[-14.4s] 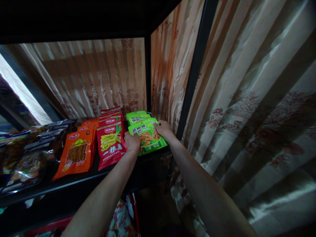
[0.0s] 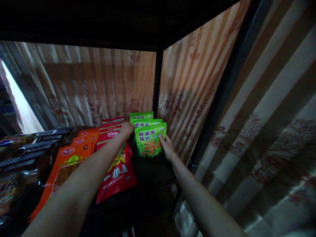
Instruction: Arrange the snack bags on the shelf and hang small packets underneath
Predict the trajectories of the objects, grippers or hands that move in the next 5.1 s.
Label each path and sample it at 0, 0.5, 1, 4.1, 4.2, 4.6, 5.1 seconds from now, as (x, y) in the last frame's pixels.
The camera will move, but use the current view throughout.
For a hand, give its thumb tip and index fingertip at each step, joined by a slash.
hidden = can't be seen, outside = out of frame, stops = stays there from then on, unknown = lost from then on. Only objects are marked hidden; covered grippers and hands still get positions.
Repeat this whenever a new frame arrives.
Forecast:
right hand: (159, 135)/(158, 133) (159, 135)/(158, 133) (158, 135)/(157, 134) (170, 190)/(163, 174) (173, 203)/(164, 183) (185, 233)/(173, 204) unknown

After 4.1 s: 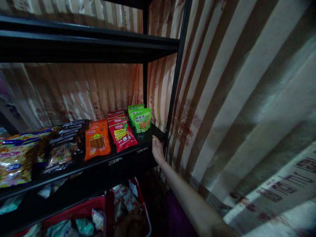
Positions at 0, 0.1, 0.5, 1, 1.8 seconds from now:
right hand: (155, 138)/(152, 136) (156, 142)/(153, 139) (160, 148)/(157, 144) unknown

